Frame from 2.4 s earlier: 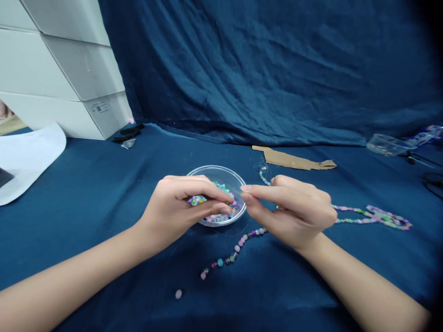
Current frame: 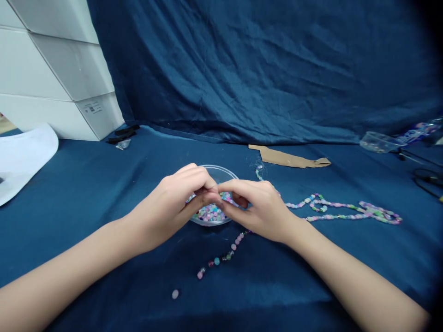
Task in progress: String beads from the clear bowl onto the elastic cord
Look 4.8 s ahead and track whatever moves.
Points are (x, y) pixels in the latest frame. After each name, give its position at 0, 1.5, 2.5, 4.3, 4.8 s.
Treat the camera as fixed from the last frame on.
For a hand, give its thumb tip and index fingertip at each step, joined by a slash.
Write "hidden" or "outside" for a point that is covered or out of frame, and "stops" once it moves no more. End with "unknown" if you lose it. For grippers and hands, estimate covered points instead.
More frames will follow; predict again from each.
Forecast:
elastic cord strung with colorful beads: (240, 237) (257, 235) (250, 237) (269, 232) (283, 232)
left hand: (216, 194)/(211, 202) (218, 195)/(214, 200) (232, 207)/(232, 194) (222, 191)/(221, 194) unknown
right hand: (218, 203)/(214, 195) (239, 183)/(243, 196) (237, 196)/(234, 205) (254, 178)/(264, 207) (288, 173)/(304, 208)

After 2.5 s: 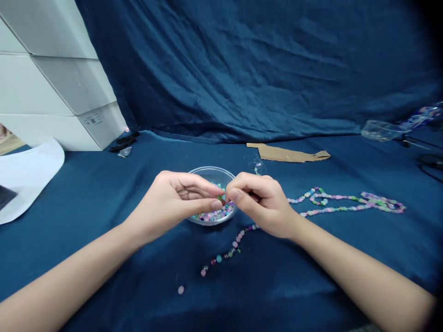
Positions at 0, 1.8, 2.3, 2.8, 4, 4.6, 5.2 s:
elastic cord strung with colorful beads: (242, 233) (258, 227) (268, 227) (269, 227) (245, 232) stops
left hand: (224, 206)/(224, 194) (217, 192)/(216, 194) unknown
right hand: (228, 196)/(227, 205) (242, 178)/(254, 205) (270, 172)/(289, 203) (274, 159)/(292, 189) (241, 187)/(244, 211) (234, 193)/(240, 215) (234, 194)/(242, 214)

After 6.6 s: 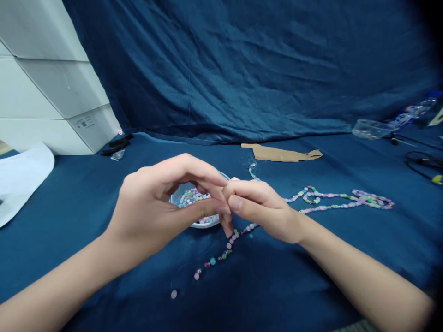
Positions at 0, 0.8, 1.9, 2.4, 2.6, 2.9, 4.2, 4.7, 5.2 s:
elastic cord strung with colorful beads: (235, 235) (243, 232) (233, 236) (233, 236) (234, 236) (234, 236) (245, 234) (238, 235) (237, 234)
left hand: (228, 208)/(226, 189) (200, 195)/(202, 197) (212, 209)/(213, 201) (213, 208)/(216, 195) (212, 203)/(214, 196) (215, 205)/(213, 190) (220, 186)/(212, 189) (219, 191)/(219, 182) (220, 192)/(218, 183)
right hand: (226, 204)/(234, 227) (229, 169)/(238, 189) (217, 204)/(221, 214) (215, 204)/(221, 213) (214, 203)/(224, 213) (213, 199)/(225, 210) (237, 172)/(243, 194) (233, 184)/(235, 206) (232, 184)/(235, 205)

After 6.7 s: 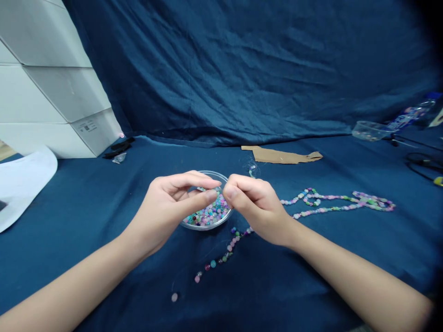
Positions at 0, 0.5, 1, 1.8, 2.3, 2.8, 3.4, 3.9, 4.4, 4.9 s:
elastic cord strung with colorful beads: (237, 236) (237, 236) (240, 236) (246, 235) (243, 236) (238, 239) (239, 238) (242, 237) stops
left hand: (219, 196)/(219, 187) (219, 197)/(224, 191) (221, 197)/(221, 178) (205, 197)/(203, 199) (221, 196)/(219, 195) (213, 205)/(211, 197) (214, 207)/(215, 200) (221, 207)/(224, 190) (215, 203)/(215, 201) (224, 197)/(221, 190)
right hand: (224, 191)/(238, 210) (221, 191)/(234, 210) (224, 195)/(220, 207) (242, 166)/(255, 192) (236, 174)/(245, 199) (227, 198)/(239, 219) (218, 209)/(234, 225) (226, 200)/(224, 222) (247, 155)/(254, 181) (231, 182)/(242, 203)

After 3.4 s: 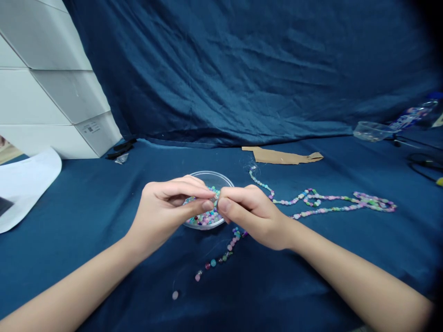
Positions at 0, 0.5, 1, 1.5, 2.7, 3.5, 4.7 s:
left hand: (214, 206)/(215, 199) (220, 205)/(223, 189) (215, 202)/(216, 201) (224, 197)/(221, 190) (216, 208)/(213, 194) (217, 205)/(221, 189) (226, 190)/(225, 191)
right hand: (218, 208)/(233, 223) (225, 198)/(223, 220) (246, 155)/(253, 180) (230, 181)/(242, 202) (219, 199)/(232, 212) (217, 197)/(228, 211) (247, 156)/(250, 177)

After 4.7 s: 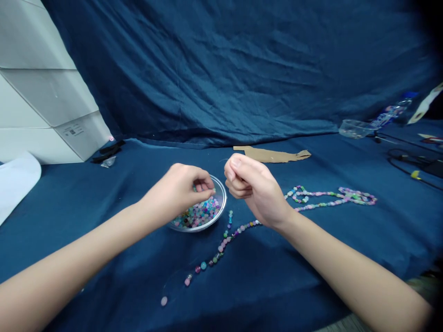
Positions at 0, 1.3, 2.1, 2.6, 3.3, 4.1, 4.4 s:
elastic cord strung with colorful beads: (228, 238) (218, 242) (219, 241) (220, 241) (224, 241) (225, 237) (220, 238)
left hand: (213, 193)/(212, 194) (194, 212)/(192, 212) (196, 214)/(194, 214) (197, 203)/(195, 211) (212, 192)/(204, 196) (204, 201)/(203, 193) (196, 190)/(191, 186)
right hand: (229, 159)/(233, 180) (200, 213)/(216, 224) (200, 219)/(217, 226) (199, 211)/(218, 222) (222, 173)/(227, 196) (207, 183)/(215, 201) (204, 189)/(210, 204)

